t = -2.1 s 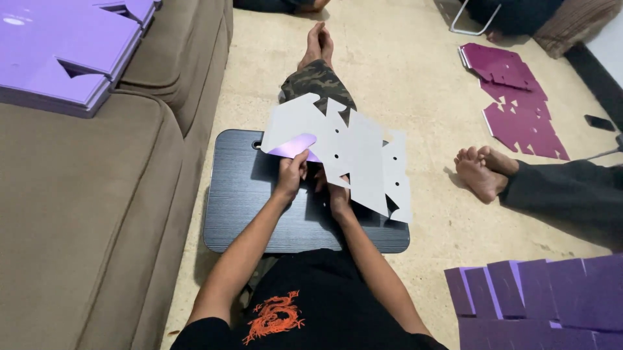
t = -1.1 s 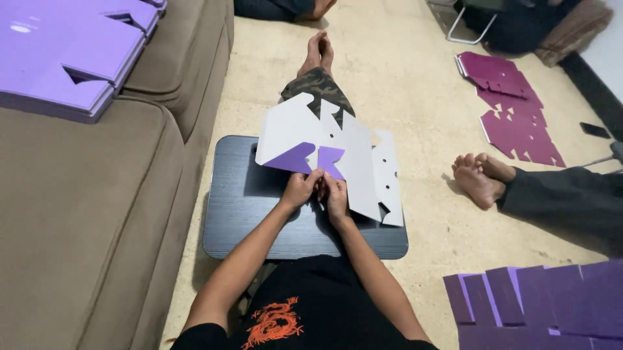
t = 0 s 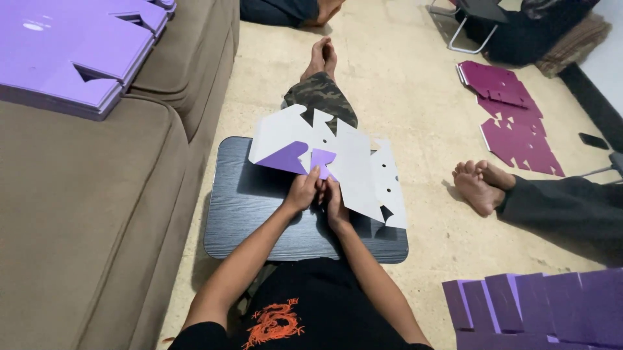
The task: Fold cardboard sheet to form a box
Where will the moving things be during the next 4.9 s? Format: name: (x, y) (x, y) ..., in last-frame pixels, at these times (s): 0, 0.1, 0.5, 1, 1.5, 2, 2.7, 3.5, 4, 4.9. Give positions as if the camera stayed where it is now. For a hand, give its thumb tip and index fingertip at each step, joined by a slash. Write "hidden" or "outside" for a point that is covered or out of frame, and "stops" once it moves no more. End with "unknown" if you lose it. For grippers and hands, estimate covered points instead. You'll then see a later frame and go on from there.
purple and white die-cut cardboard sheet: (331, 163) (331, 164) (322, 157) (329, 158) (328, 154) (329, 155) (323, 159) (319, 156) (314, 156) (305, 150)
left hand: (319, 166)/(322, 188) (318, 167)/(321, 189) (303, 159)/(309, 177) (307, 164)/(309, 181) (330, 176)/(328, 191) (331, 176)/(327, 196) (324, 175)/(320, 185) (319, 167)/(322, 189) (317, 166)/(321, 187) (312, 166)/(320, 185)

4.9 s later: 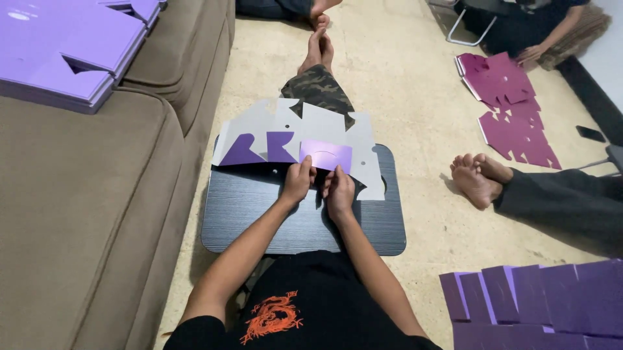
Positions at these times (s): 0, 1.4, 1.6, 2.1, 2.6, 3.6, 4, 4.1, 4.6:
purple and white die-cut cardboard sheet: (302, 141) (296, 142) (295, 141) (295, 139) (298, 136) (295, 150) (306, 152) stops
left hand: (310, 157)/(317, 177) (323, 161)/(325, 182) (319, 159)/(322, 178) (318, 158)/(324, 176) (303, 153)/(320, 174) (322, 161)/(320, 178) (329, 170)/(321, 184) (336, 176)/(325, 188) (340, 187)/(335, 187)
right hand: (339, 165)/(329, 175) (337, 166)/(329, 175) (334, 165)/(325, 175) (327, 166)/(325, 172) (333, 166)/(323, 172) (336, 166)/(322, 173) (351, 200)/(346, 199) (347, 201)/(344, 200) (362, 194)/(357, 205)

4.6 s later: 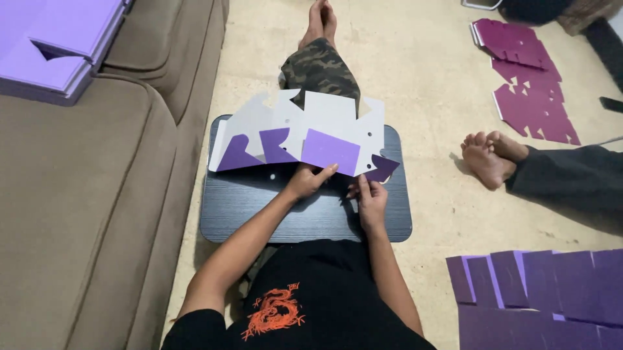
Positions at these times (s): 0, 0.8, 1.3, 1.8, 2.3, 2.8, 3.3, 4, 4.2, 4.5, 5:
purple and white die-cut cardboard sheet: (304, 136) (304, 128) (300, 126) (303, 125) (314, 135) (340, 143) (356, 162) (356, 161) (358, 153) (366, 150) (369, 152)
left hand: (339, 168)/(334, 169) (350, 178)/(350, 174) (342, 175)/(343, 173) (344, 174)/(343, 171) (337, 153)/(333, 174) (322, 149)/(314, 150) (322, 163)/(323, 166) (290, 131)/(329, 145) (274, 131)/(322, 131) (330, 153)/(328, 166) (326, 147)/(328, 165)
right hand: (363, 175)/(357, 186) (354, 175)/(349, 185) (359, 174)/(353, 181) (355, 175)/(347, 181) (350, 183)/(336, 190) (363, 199)/(329, 191) (368, 194)/(338, 191) (351, 187)/(349, 178) (347, 164)/(348, 168) (342, 144)/(341, 152) (345, 149)/(336, 164)

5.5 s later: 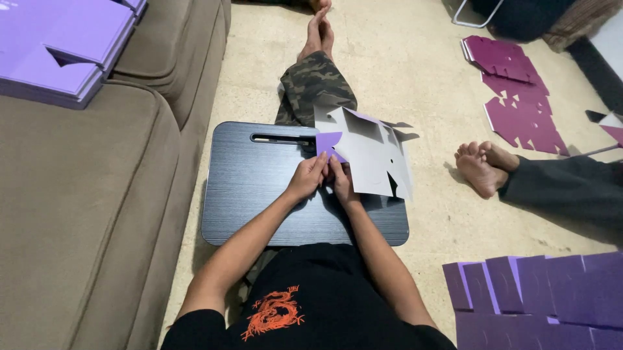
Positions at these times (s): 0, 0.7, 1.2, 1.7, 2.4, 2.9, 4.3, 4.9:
purple and white die-cut cardboard sheet: (365, 151) (368, 150) (369, 158) (368, 157) (355, 158) (348, 138) (352, 141) (351, 147)
left hand: (325, 154)/(327, 175) (324, 153)/(328, 176) (325, 152)/(329, 172) (332, 159)/(327, 157) (311, 142)/(322, 161) (309, 149)/(313, 154) (340, 162)/(338, 161) (324, 159)/(324, 177)
right hand: (332, 153)/(326, 173) (347, 149)/(325, 169) (342, 153)/(332, 176) (340, 155)/(329, 177) (323, 166)/(323, 163) (343, 165)/(323, 171) (341, 155)/(338, 169) (339, 156)/(330, 170)

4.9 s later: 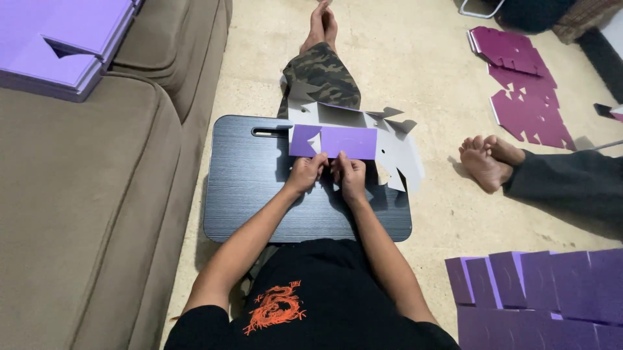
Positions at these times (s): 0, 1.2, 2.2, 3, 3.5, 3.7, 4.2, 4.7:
purple and white die-cut cardboard sheet: (354, 142) (359, 141) (350, 141) (345, 139) (338, 140) (331, 136) (327, 134) (324, 139)
left hand: (327, 154)/(327, 173) (327, 148)/(329, 164) (326, 148)/(330, 169) (328, 146)/(334, 166) (341, 152)/(339, 177) (330, 144)/(334, 147) (325, 145)/(326, 137) (342, 162)/(338, 159)

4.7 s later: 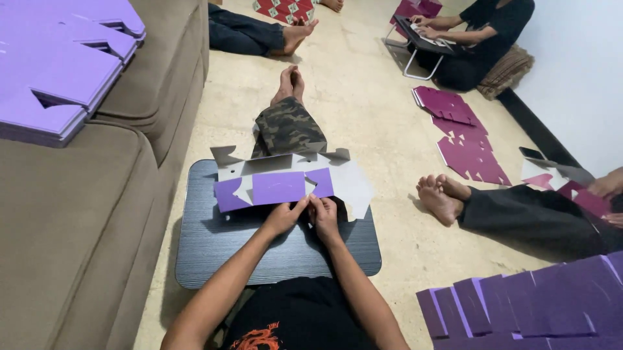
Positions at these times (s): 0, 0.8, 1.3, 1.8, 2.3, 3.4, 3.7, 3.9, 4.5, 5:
purple and white die-cut cardboard sheet: (292, 181) (287, 177) (285, 177) (282, 177) (282, 179) (275, 178) (277, 178) (271, 182) (267, 186) (268, 172)
left hand: (309, 201)/(305, 198) (302, 197)/(303, 195) (306, 197)/(306, 211) (299, 193)/(300, 205) (304, 193)/(305, 207) (295, 193)/(297, 191) (315, 196)/(310, 188) (312, 197)/(314, 194) (306, 198)/(311, 201) (301, 190)/(307, 205)
right hand: (311, 194)/(311, 211) (310, 193)/(306, 205) (311, 192)/(306, 208) (313, 190)/(305, 203) (308, 190)/(303, 204) (313, 192)/(307, 198) (313, 194)/(311, 204) stops

